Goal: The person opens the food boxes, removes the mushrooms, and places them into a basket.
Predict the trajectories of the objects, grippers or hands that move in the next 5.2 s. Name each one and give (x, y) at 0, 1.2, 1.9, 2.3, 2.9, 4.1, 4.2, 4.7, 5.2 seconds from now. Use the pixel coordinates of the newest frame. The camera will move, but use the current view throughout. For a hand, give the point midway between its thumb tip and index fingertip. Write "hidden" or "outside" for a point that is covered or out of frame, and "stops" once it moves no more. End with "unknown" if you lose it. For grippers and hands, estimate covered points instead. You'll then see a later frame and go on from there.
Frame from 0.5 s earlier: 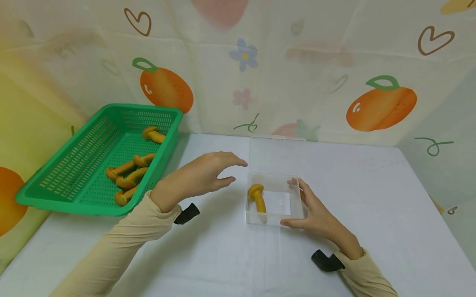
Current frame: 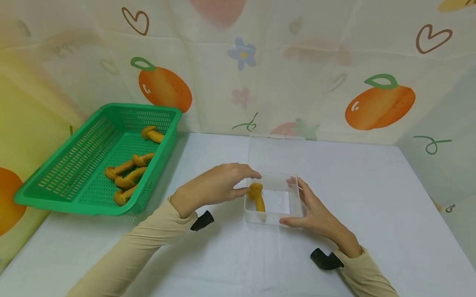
yellow mushroom: (257, 197) (262, 199) (263, 200) (264, 204) (270, 193) (252, 176) (247, 174) (220, 156) (199, 146)
left hand: (249, 185) (258, 197) (259, 191) (257, 199) (257, 200) (245, 181) (241, 178) (214, 160) (193, 149)

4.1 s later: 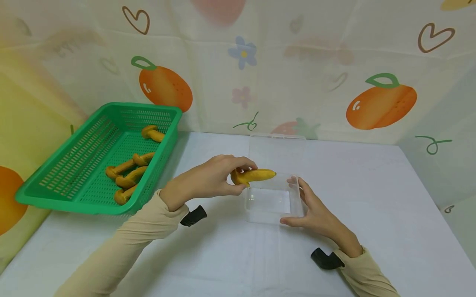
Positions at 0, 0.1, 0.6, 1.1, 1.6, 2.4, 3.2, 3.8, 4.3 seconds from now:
yellow mushroom: (252, 176) (247, 173) (221, 155) (199, 145) (176, 136) (149, 127) (144, 138) (145, 146) (149, 145)
left hand: (246, 180) (241, 177) (215, 160) (194, 148) (171, 140) (146, 131) (140, 141) (141, 147) (143, 147)

